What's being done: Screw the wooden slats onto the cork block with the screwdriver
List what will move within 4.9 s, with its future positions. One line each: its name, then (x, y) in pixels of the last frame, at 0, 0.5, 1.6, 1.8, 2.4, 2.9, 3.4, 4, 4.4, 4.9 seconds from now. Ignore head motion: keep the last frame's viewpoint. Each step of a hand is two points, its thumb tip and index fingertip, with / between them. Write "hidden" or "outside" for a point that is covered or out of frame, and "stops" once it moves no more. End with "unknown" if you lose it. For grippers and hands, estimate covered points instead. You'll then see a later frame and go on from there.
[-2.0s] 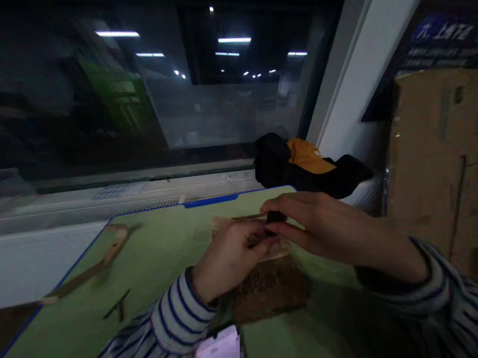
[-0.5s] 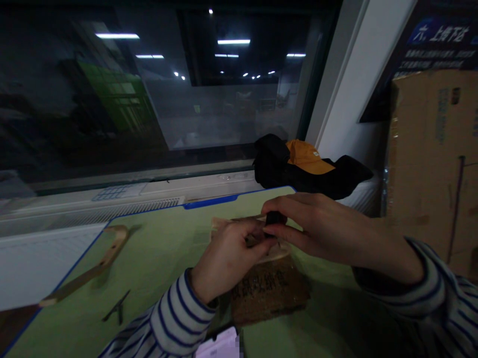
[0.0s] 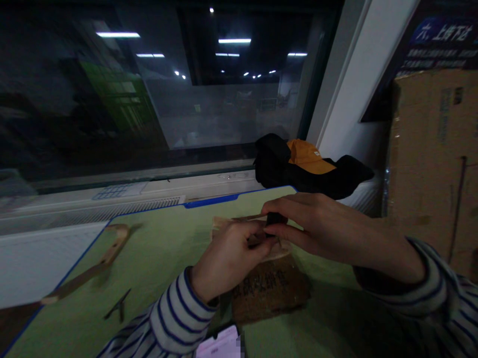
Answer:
right hand: (270, 230)/(261, 218) (270, 231)/(262, 219) (270, 231)/(259, 218) (270, 230)/(263, 223) (272, 231)/(266, 222) (276, 227)/(271, 222) (273, 223)/(271, 221) (272, 225)/(271, 220) (270, 227)/(271, 219) (271, 225)/(267, 223)

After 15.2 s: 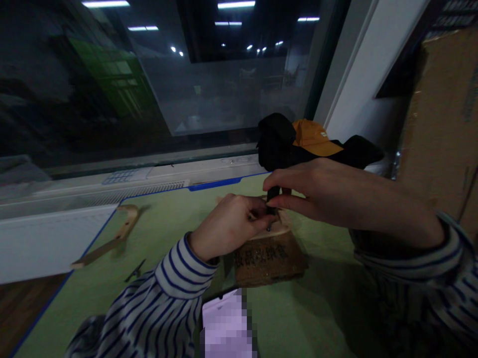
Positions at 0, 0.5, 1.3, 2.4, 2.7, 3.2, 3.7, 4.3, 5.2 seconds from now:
right hand: (273, 203)/(269, 197) (274, 203)/(262, 194) (274, 203)/(270, 201) (273, 202)/(269, 201) (273, 205)/(261, 202) (272, 206)/(271, 204) (272, 207)/(261, 204) (273, 206)/(267, 206) (273, 207)/(266, 205)

